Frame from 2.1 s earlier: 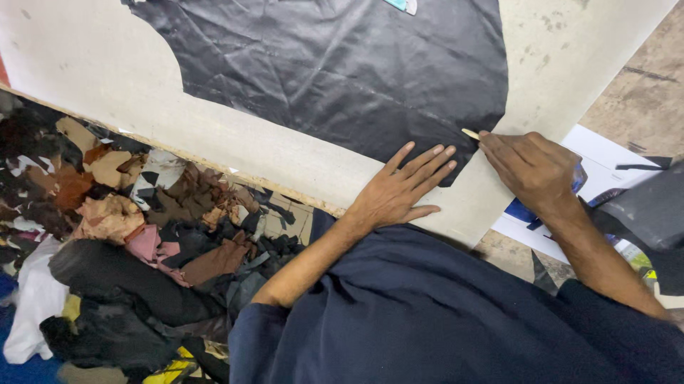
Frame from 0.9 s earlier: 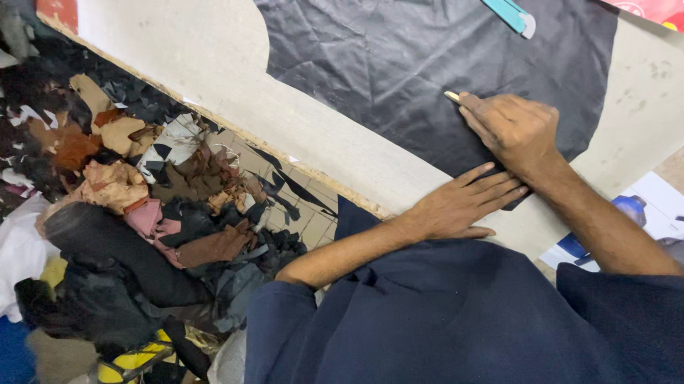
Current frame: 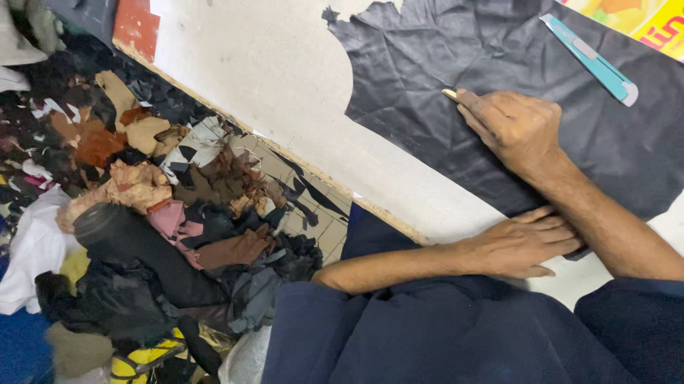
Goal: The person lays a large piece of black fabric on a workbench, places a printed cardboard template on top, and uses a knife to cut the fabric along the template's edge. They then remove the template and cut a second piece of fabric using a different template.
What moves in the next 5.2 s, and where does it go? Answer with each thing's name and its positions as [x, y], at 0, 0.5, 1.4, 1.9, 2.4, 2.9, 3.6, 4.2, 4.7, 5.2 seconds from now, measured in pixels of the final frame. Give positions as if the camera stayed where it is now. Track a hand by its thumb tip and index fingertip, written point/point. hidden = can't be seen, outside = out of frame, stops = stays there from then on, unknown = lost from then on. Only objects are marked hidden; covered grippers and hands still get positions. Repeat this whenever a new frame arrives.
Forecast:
yellow tailor's chalk: [450, 94] [411, 75] [291, 83] [419, 155] [665, 272] [663, 275] [668, 286] stops
teal utility knife: [590, 60] [590, 60] [590, 60] [590, 60] [590, 60] [590, 46] [591, 26] [470, 24] [388, 23] [378, 11]
left hand: [548, 274]/[580, 237] [420, 169]/[414, 143] [300, 147]/[272, 133] [309, 119]/[286, 97] [358, 17]/[336, 7] unknown
right hand: [461, 108]/[462, 95] [426, 90]/[424, 76] [314, 100]/[303, 83] [441, 178]/[447, 171] [653, 277]/[665, 275] [642, 272]/[668, 279] [587, 112]/[598, 89] [514, 60]/[528, 41] [390, 50]/[372, 32] [385, 40]/[369, 24]

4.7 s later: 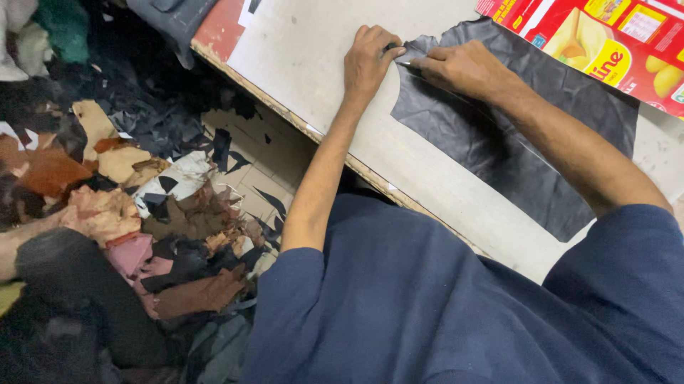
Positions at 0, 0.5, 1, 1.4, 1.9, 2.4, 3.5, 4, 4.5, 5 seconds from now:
teal utility knife: [411, 65] [404, 58] [406, 60] [425, 66] [461, 86] [492, 109] [491, 107] [490, 107] [525, 134] [566, 168]
left hand: [404, 50]/[397, 43] [405, 46]/[396, 40] [405, 46]/[396, 41] [405, 46]/[398, 39] [404, 43]/[395, 39] [401, 43]/[392, 39] [450, 81]/[463, 71] [450, 81]/[480, 70] [456, 79]/[487, 72] [454, 86]/[491, 77]
right hand: [424, 76]/[412, 62] [419, 70]/[408, 58] [421, 73]/[412, 60] [441, 79]/[428, 65] [474, 101]/[464, 84] [503, 124]/[495, 108] [502, 124]/[497, 109] [501, 122]/[496, 108] [534, 149]/[528, 132] [578, 187]/[569, 168]

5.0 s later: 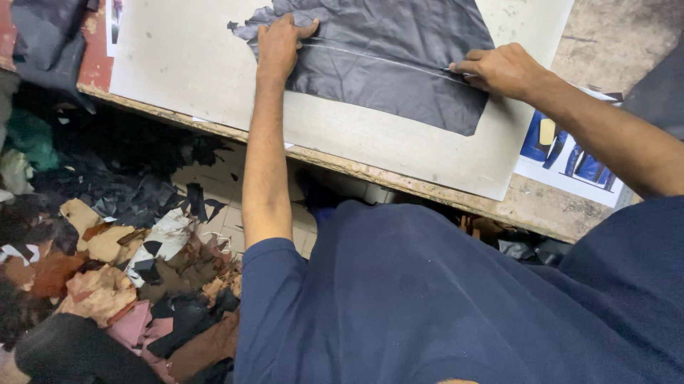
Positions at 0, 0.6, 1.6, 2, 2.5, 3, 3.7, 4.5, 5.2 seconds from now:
yellow tailor's chalk: [547, 131] [547, 131] [544, 146] [433, 152] [406, 138] [407, 110] [479, 150] [522, 228] hidden
teal utility knife: [454, 70] [519, 93] [527, 112] [525, 118] stops
large black leather piece: [385, 48] [385, 48] [385, 48] [385, 48] [385, 48] [385, 48] [385, 48] [385, 48] [384, 29]
black leather strip with chalk marks: hidden [376, 90] [409, 105] [417, 116] [416, 120] [414, 117] [417, 117] [666, 127] [630, 117]
left hand: [302, 33]/[326, 10] [288, 55]/[294, 36] [415, 104]/[422, 94] [391, 122]/[414, 88] [391, 140]/[412, 65] [391, 142]/[411, 65] [381, 112]/[384, 57] [664, 77]/outside [273, 17]/[247, 8]
right hand: [469, 81]/[454, 67] [532, 107]/[528, 91] [536, 154]/[556, 144] [431, 159]/[444, 142] [402, 140]/[409, 125] [418, 124]/[413, 107] [477, 162]/[481, 151] [521, 231]/[527, 222] [527, 151]/[541, 135]

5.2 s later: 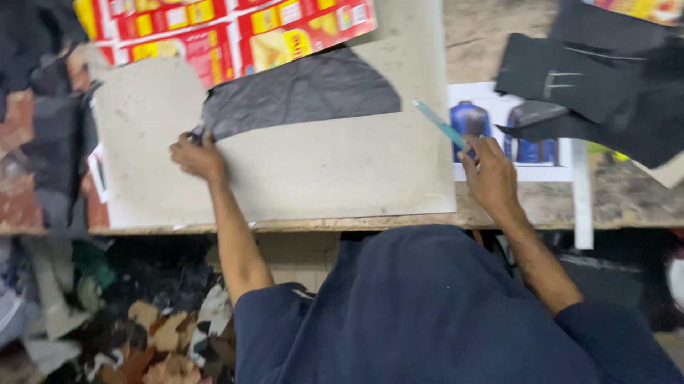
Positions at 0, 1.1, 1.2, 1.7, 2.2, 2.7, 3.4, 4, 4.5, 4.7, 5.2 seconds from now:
large black leather piece: [305, 94] [286, 136] [289, 136] stops
left hand: [208, 126]/[185, 130] [286, 175]/[270, 144] [292, 165]/[275, 130] [250, 139]/[230, 110] [249, 138]/[230, 110] [248, 134]/[229, 107] [246, 135]/[229, 108] [246, 136]/[228, 109] [245, 136]/[228, 109] [244, 136]/[227, 109] [249, 131]/[229, 109]
right hand: [461, 156]/[468, 137] [294, 173]/[294, 146] [281, 173]/[277, 142] [353, 143]/[373, 109] [364, 158]/[393, 123] [380, 149]/[408, 119] [377, 148]/[405, 121] [373, 151]/[401, 124] [368, 156]/[378, 139] stops

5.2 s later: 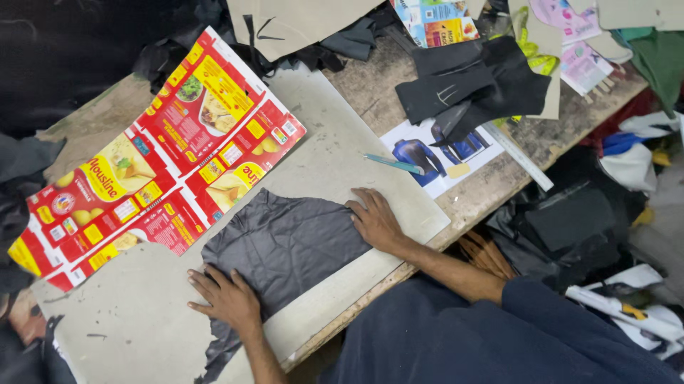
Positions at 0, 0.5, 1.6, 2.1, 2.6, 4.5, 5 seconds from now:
red Mousline cardboard template: [166, 171] [166, 171] outside outside outside hidden hidden
long Jordans cereal cardboard template: [294, 21] [294, 21] [294, 21] [294, 21] [279, 69] outside outside
left hand: [237, 269]/[208, 262] [388, 219]/[356, 204] [387, 226]/[360, 208] [378, 196]/[363, 181] [301, 27]/[285, 43] outside outside
right hand: [353, 222]/[348, 205] [378, 141]/[367, 121] outside outside outside unknown

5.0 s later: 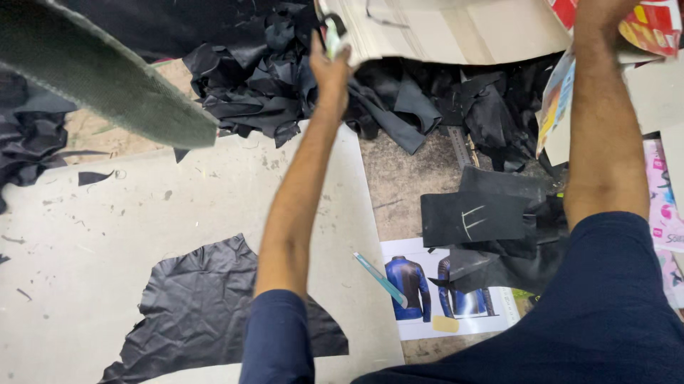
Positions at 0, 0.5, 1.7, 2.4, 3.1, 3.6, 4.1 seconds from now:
long Jordans cereal cardboard template: [444, 30] [79, 282] outside outside [136, 370] [146, 355] [144, 356]
left hand: [350, 35]/[305, 12] outside outside [80, 315]/[53, 304] [169, 314]/[142, 289] [174, 286]/[169, 275] [173, 284]/[170, 272]

